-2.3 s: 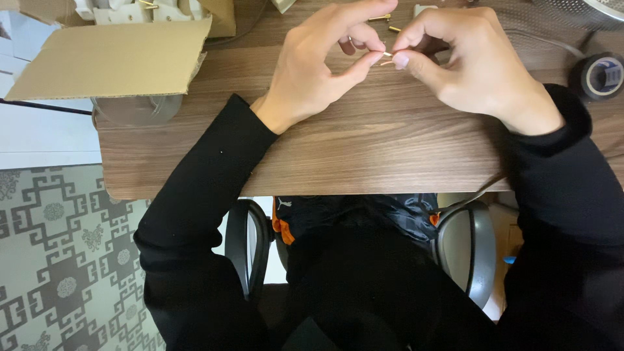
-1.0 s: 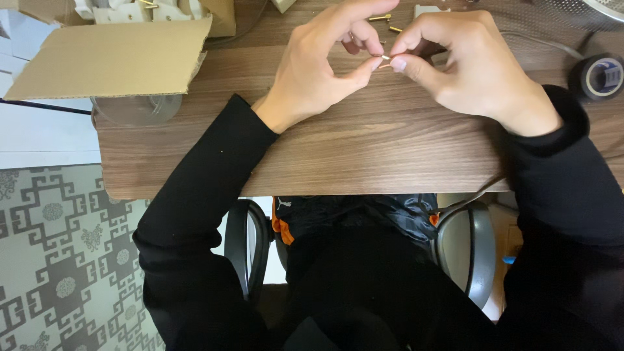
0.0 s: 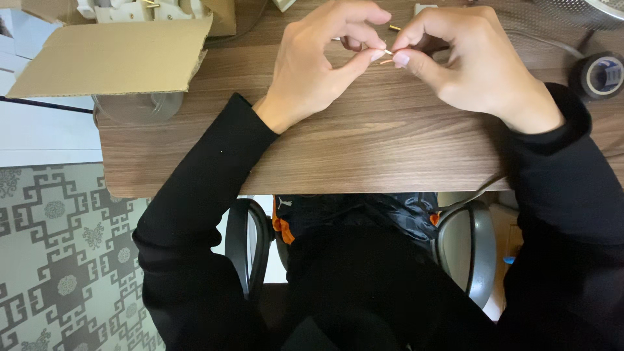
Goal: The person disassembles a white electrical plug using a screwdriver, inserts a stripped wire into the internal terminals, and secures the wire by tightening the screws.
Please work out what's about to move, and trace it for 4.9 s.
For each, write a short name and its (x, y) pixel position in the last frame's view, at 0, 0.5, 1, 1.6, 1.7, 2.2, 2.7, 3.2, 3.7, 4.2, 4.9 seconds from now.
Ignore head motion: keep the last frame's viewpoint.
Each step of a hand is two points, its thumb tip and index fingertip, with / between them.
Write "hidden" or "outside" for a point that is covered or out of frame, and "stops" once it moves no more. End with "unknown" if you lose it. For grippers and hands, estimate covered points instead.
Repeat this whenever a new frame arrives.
left hand: (379, 48)/(385, 22) (378, 51)/(385, 12) (376, 52)/(387, 12) (374, 43)/(374, 40) (376, 41)/(373, 40) (374, 44)/(382, 17) (377, 42)/(375, 28) (383, 55)/(385, 11) (378, 54)/(387, 12) (378, 54)/(381, 23) (379, 48)/(375, 32)

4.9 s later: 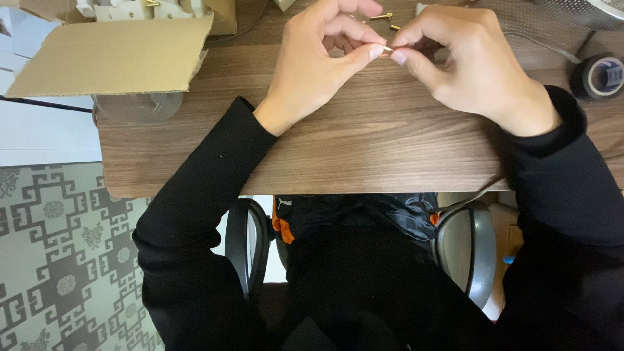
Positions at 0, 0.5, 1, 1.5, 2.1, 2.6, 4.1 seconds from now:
left hand: (382, 47)/(377, 31) (381, 55)/(385, 5) (380, 52)/(381, 6) (380, 49)/(379, 18) (380, 49)/(379, 9) (379, 45)/(376, 27) (375, 45)/(378, 8)

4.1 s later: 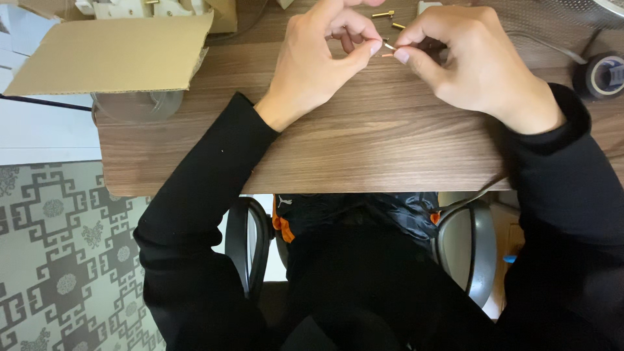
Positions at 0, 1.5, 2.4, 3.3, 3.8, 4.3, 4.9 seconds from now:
brown cable with stripped ends: (390, 48) (393, 44) (404, 35) (413, 74) (438, 72) stops
left hand: (377, 43)/(380, 5) (380, 39)/(377, 30) (365, 20)/(367, 14) (366, 26)/(372, 27) (371, 32)/(371, 38) (369, 18)/(354, 34) outside/(342, 20)
right hand: (398, 50)/(402, 51) (402, 46)/(403, 48) (411, 33)/(411, 41) (410, 77)/(411, 75) unknown

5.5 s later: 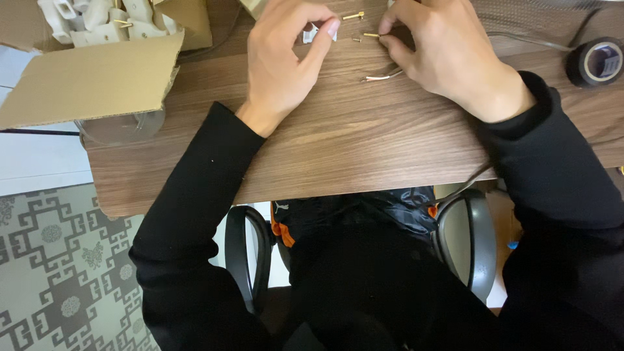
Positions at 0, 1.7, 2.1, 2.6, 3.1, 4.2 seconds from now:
brass plug pin: (371, 35) outside outside outside hidden outside
left hand: (331, 18)/(333, 31) (319, 5)/outside outside outside unknown

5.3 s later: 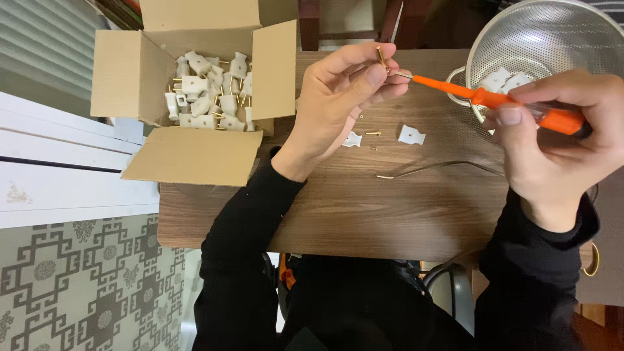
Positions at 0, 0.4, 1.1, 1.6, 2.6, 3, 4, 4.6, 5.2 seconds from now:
brass plug pin: (381, 59) (383, 62) (390, 63) (381, 57) (384, 59) (386, 59) (386, 54) (403, 78) (372, 137)
orange screwdriver: (492, 99) (485, 100) (484, 107) (481, 107) (487, 105) (487, 105) (489, 109) (444, 126) (403, 161)
left hand: (382, 74)/(391, 54) (385, 77)/(390, 63) (388, 78)/(393, 63) (383, 74)/(388, 61) (385, 75)/(389, 61) (386, 75)/(390, 61) (383, 72)/(389, 47) (398, 97)/(407, 74) (374, 147)/(378, 137)
right hand: (507, 97)/(530, 98) (502, 91)/(518, 96) (498, 120)/(526, 96) (509, 112)/(532, 102) (498, 113)/(539, 102) (499, 115)/(540, 106) (501, 114)/(539, 109) (425, 106)/(423, 98) (393, 148)/(384, 145)

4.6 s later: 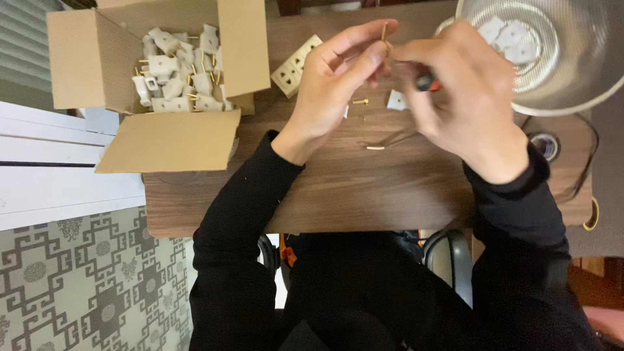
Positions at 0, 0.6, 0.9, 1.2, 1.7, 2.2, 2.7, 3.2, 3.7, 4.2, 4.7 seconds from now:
brown cable with stripped ends: (397, 140) (397, 140) (397, 140) (397, 140) (350, 156) (354, 157) (388, 163) (406, 94) (400, 78) stops
brass plug pin: (384, 33) (358, 105) (344, 101) (343, 107) (341, 109) (340, 106) (372, 84) (378, 71) (386, 79) stops
orange screwdriver: (431, 84) (392, 128) (399, 133) (399, 134) (387, 153) (404, 138) (460, 105) (472, 73) (470, 90) (472, 92) (463, 101)
left hand: (380, 56)/(388, 28) (361, 116)/(365, 105) (350, 112)/(348, 93) (350, 113)/(346, 105) (348, 115)/(340, 108) (346, 114)/(345, 100) (382, 98)/(373, 82) (388, 84)/(379, 67) (392, 93)/(383, 76) (394, 96)/(389, 78) (394, 92)/(389, 72)
right hand: (410, 63)/(406, 53) (381, 115)/(371, 113) (394, 135)/(386, 128) (399, 135)/(387, 130) (385, 156)/(375, 150) (384, 140)/(388, 138) (414, 94)/(421, 104) (430, 63)/(436, 67) (411, 78)/(428, 82) (410, 82)/(427, 82) (404, 80)/(424, 73)

